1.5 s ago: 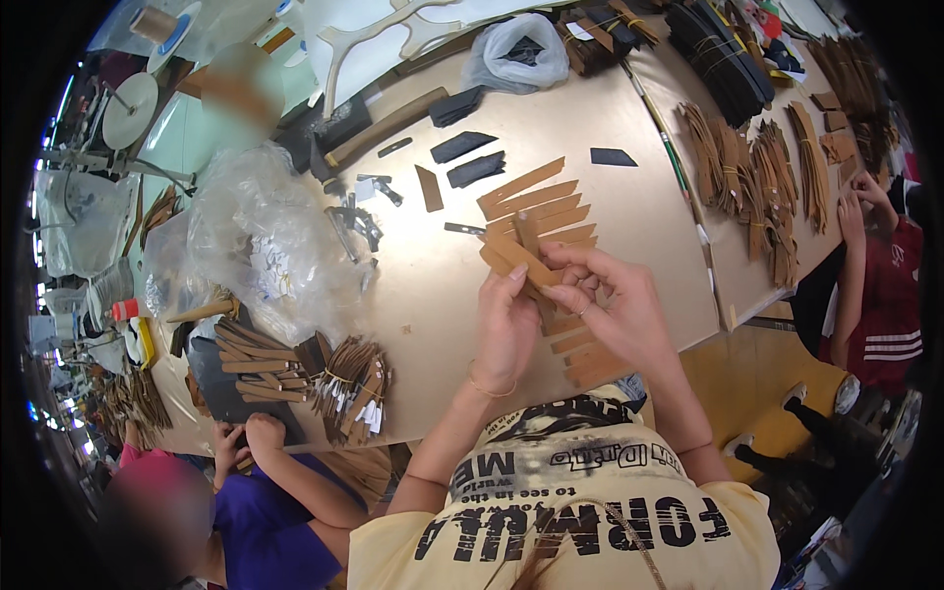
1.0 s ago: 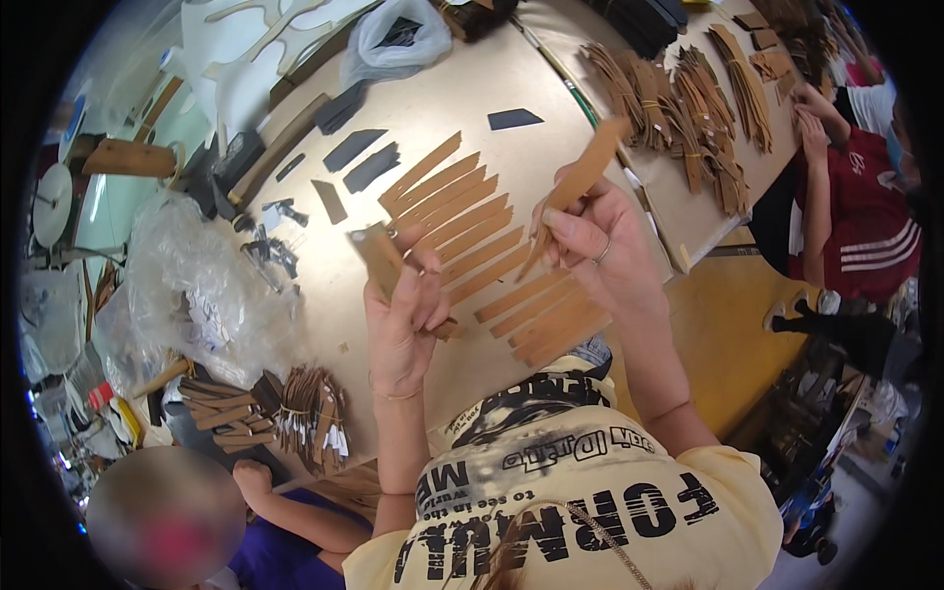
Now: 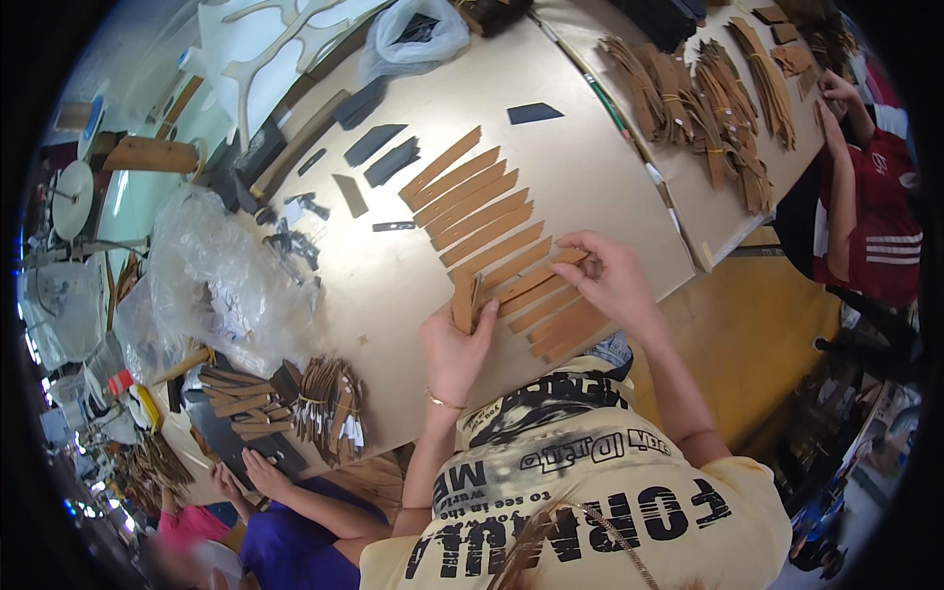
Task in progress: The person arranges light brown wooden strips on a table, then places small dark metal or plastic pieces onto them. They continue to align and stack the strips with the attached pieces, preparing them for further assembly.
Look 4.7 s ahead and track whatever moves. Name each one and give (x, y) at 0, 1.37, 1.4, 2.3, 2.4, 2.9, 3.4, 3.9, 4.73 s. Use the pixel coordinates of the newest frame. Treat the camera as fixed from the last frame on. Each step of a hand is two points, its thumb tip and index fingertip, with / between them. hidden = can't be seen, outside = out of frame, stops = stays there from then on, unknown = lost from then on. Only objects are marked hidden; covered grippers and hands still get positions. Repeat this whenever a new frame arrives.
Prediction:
small stack of light brown strips: (466, 299) (396, 343) (396, 344) (332, 312) (346, 264) (342, 305) stops
banded bundle of brown strips with white tags: (330, 407) (330, 407) (330, 407) (330, 407) (330, 407) (330, 407) (331, 415) (330, 414) (363, 559)
bundle of dark brown strips: (288, 383) (288, 383) (288, 383) (288, 383) (288, 383) (288, 383) (288, 383) (288, 383) (324, 419)
left hand: (490, 304)/(480, 307) (421, 328)/(421, 330) (421, 330)/(421, 331) (370, 302)/(346, 288) (382, 269)/(339, 258) (394, 388)/(306, 359) (366, 379)/(310, 364) (359, 368)/(313, 351) (378, 553)/(325, 519)
right hand: (560, 269)/(564, 245) (522, 358)/(508, 300) (522, 357)/(507, 299) (455, 316)/(448, 290) (449, 309)/(440, 284) (496, 221)/(491, 205) (450, 242)/(430, 229) (307, 346)/(282, 352) (322, 386)/(296, 388)

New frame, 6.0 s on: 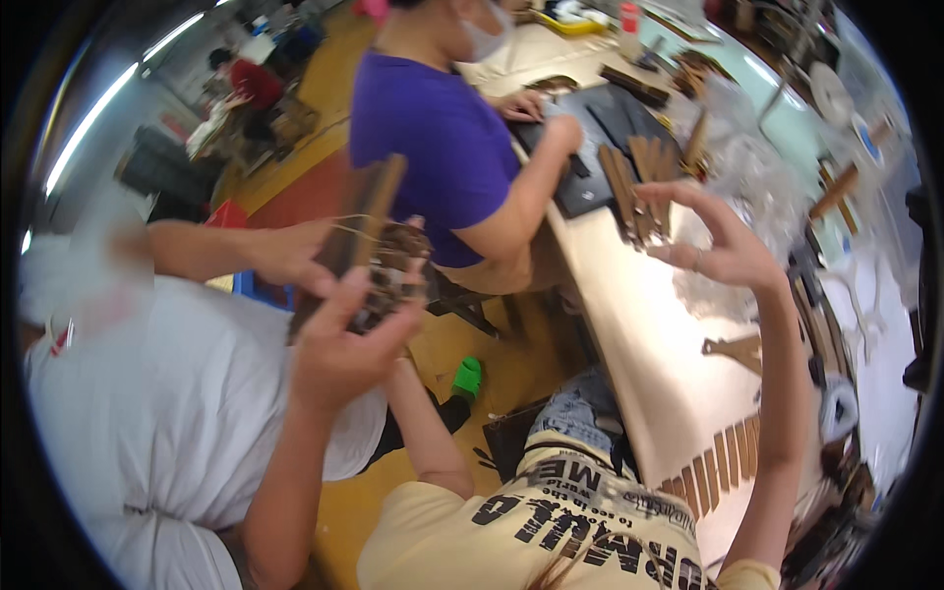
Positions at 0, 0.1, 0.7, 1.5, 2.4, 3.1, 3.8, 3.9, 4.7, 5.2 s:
clump of small dark slotted pieces: hidden hidden hidden hidden hidden (761, 312) (752, 317) (745, 342) (743, 373) (756, 355)
left hand: (362, 224)/(406, 207) (344, 216)/(380, 200) (527, 214)/(537, 202) (716, 387)/(745, 366) (745, 362)/(748, 362) (758, 331)/(767, 308) (761, 303)/(762, 298) (757, 331)/(761, 318) (748, 372)/(739, 361) (742, 363)/(751, 365)
right hand: (653, 264)/(636, 194) (658, 256)/(647, 194) (831, 421)/(843, 393) (742, 523)/(748, 518) (752, 465)/(759, 458) (752, 379)/(746, 380) (766, 432)/(781, 427) (768, 447)/(783, 440) (744, 442)/(752, 437) (757, 387)/(744, 385)

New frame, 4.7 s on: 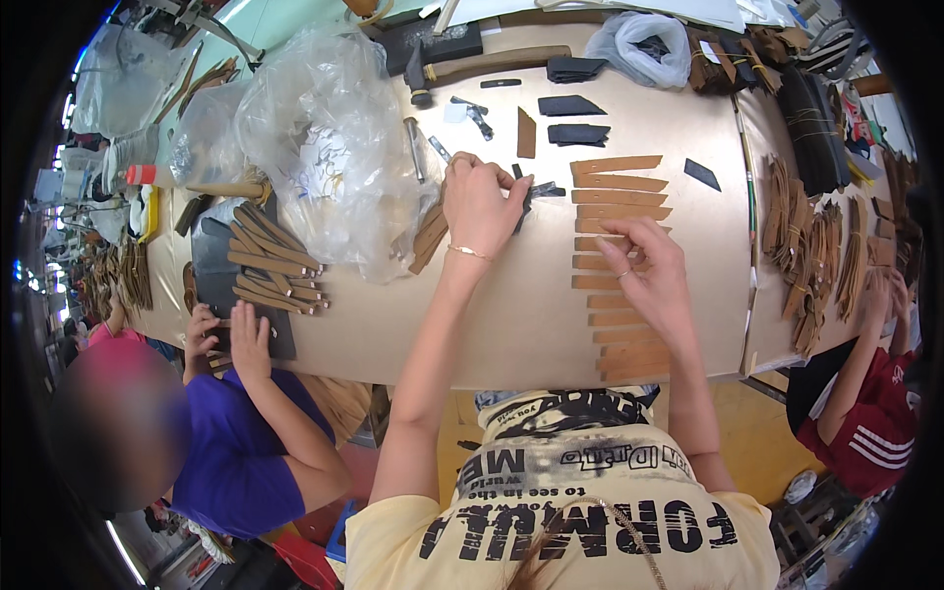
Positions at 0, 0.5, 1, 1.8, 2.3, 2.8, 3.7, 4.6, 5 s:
small dark slotted piece: hidden (516, 213) (553, 222) (612, 251) (601, 169) (602, 177) (618, 222) (593, 173) (592, 174)
clump of small dark slotted pieces: (521, 195) (487, 199) (483, 192) (477, 183) stops
left hand: (525, 183)/(505, 190) (495, 214)/(496, 212) (523, 218)/(534, 212) (594, 240)/(598, 229) (579, 209)/(581, 187) (586, 191)/(573, 185) (576, 246)/(590, 240) (574, 187)/(564, 190) (574, 187)/(563, 189)
right hand: (605, 248)/(607, 227) (529, 220)/(524, 227) (572, 228)/(564, 241) (637, 267)/(642, 262) (625, 183)/(627, 175) (621, 190)/(626, 188) (638, 232)/(643, 222) (611, 179)/(619, 177) (611, 180)/(620, 177)

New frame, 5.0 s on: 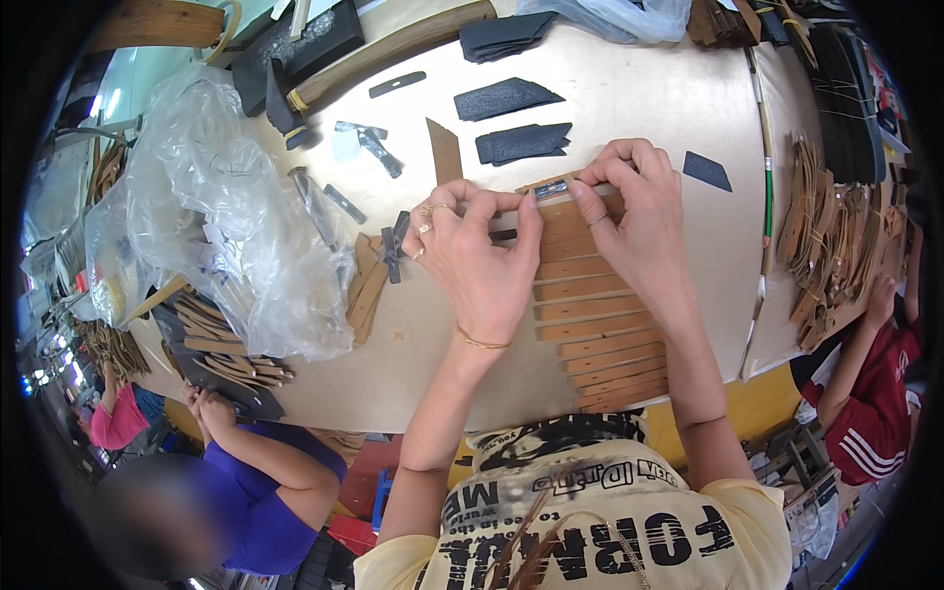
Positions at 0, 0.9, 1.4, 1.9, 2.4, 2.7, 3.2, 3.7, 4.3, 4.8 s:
small dark slotted piece: (501, 235) hidden hidden hidden (492, 225) (492, 264) (516, 349) (492, 370) (484, 374) (497, 380)
left hand: (529, 204)/(515, 209) (514, 228)/(530, 194) (511, 229)/(530, 191) (477, 247)/(497, 212) (469, 221)/(464, 196) (452, 283)/(452, 279) (481, 366)/(476, 364) (469, 374)/(459, 376) (459, 375)/(451, 385) (514, 388)/(500, 359)
right hand: (579, 188)/(592, 182) (577, 192)/(581, 175) (581, 212)/(594, 166) (611, 218)/(585, 180) (595, 218)/(587, 184) (544, 293)/(549, 276) (501, 374)/(501, 348) (533, 360)/(519, 353) (528, 370)/(511, 362) (520, 372)/(521, 363)

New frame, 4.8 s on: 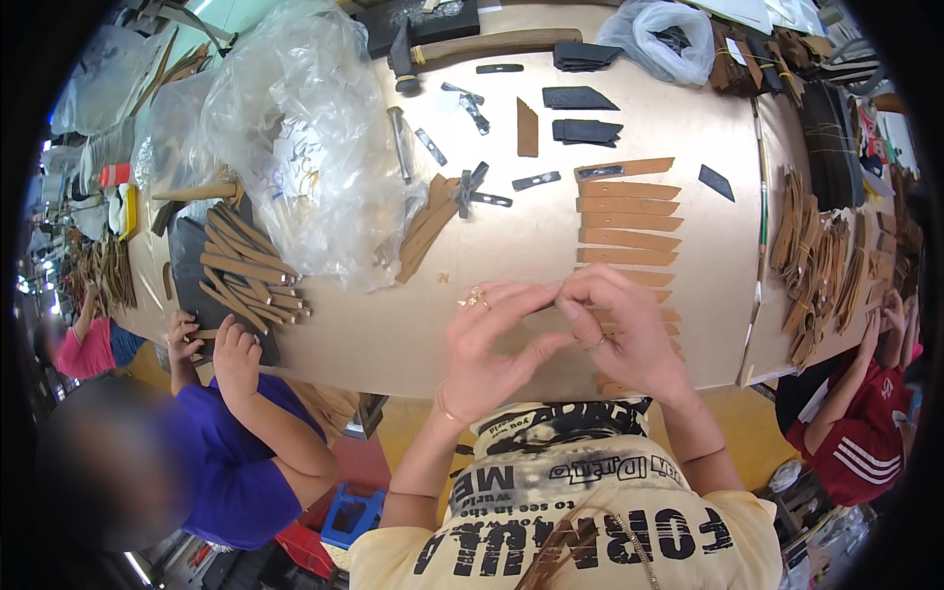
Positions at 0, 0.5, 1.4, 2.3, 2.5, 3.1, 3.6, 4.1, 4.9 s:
small dark slotted piece: (549, 304) (584, 258) (608, 205) (602, 190) stops
small dark slotted piece: (535, 180) (535, 180) (535, 180) (535, 180) (535, 180) (535, 180) (535, 180) (535, 179) (524, 291)
left hand: (555, 328)/(551, 291) (463, 285)/(453, 257) (584, 211)/(585, 207) (584, 201)/(576, 197) (584, 203)/(577, 195) (559, 230)/(581, 196) (566, 224)/(581, 195) (515, 194)/(511, 179) (506, 304)/(502, 299)
right hand: (567, 305)/(567, 299) (609, 281)/(611, 265) (620, 211)/(628, 214) (610, 199)/(624, 199) (610, 200)/(624, 199) (608, 195)/(626, 183) (638, 182)/(672, 152) (649, 217)/(655, 210) (554, 294)/(551, 283)

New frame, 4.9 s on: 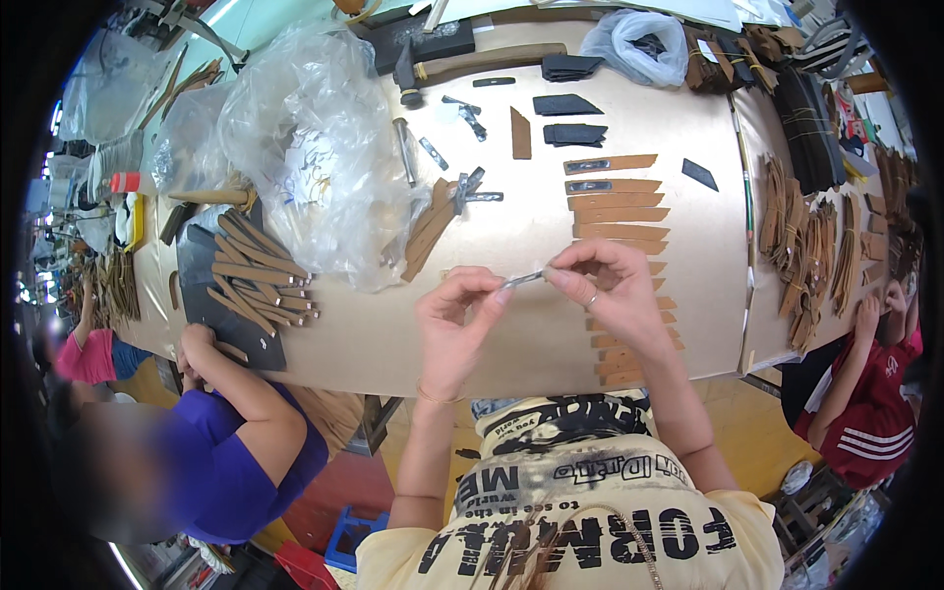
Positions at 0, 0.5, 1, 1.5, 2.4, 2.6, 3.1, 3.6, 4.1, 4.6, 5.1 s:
small dark slotted piece: (524, 277) (579, 251) (595, 234) (591, 204) (590, 202) (587, 202) (597, 201) (588, 200) stops
clump of small dark slotted pieces: (466, 189) (466, 189) (466, 189) (466, 189) (466, 189) (466, 189) (466, 189) (466, 189) (466, 189) (461, 192) (444, 204)
left hand: (507, 294)/(503, 289) (425, 282)/(406, 243) (580, 244)/(576, 238) (571, 209)/(564, 207) (566, 214)/(564, 199) (549, 236)/(562, 205) (547, 247)/(567, 212) (541, 234)/(547, 200) (472, 222)/(446, 203) (453, 219)/(448, 212) (428, 236)/(426, 228)
right hand: (552, 281)/(549, 271) (603, 261)/(603, 256) (606, 243)/(611, 239) (608, 211)/(614, 207) (605, 213)/(613, 207) (605, 213)/(612, 207) (578, 243)/(586, 203) (620, 237)/(629, 202) (595, 275)/(605, 235) (485, 218)/(472, 194) (508, 180)/(501, 170)

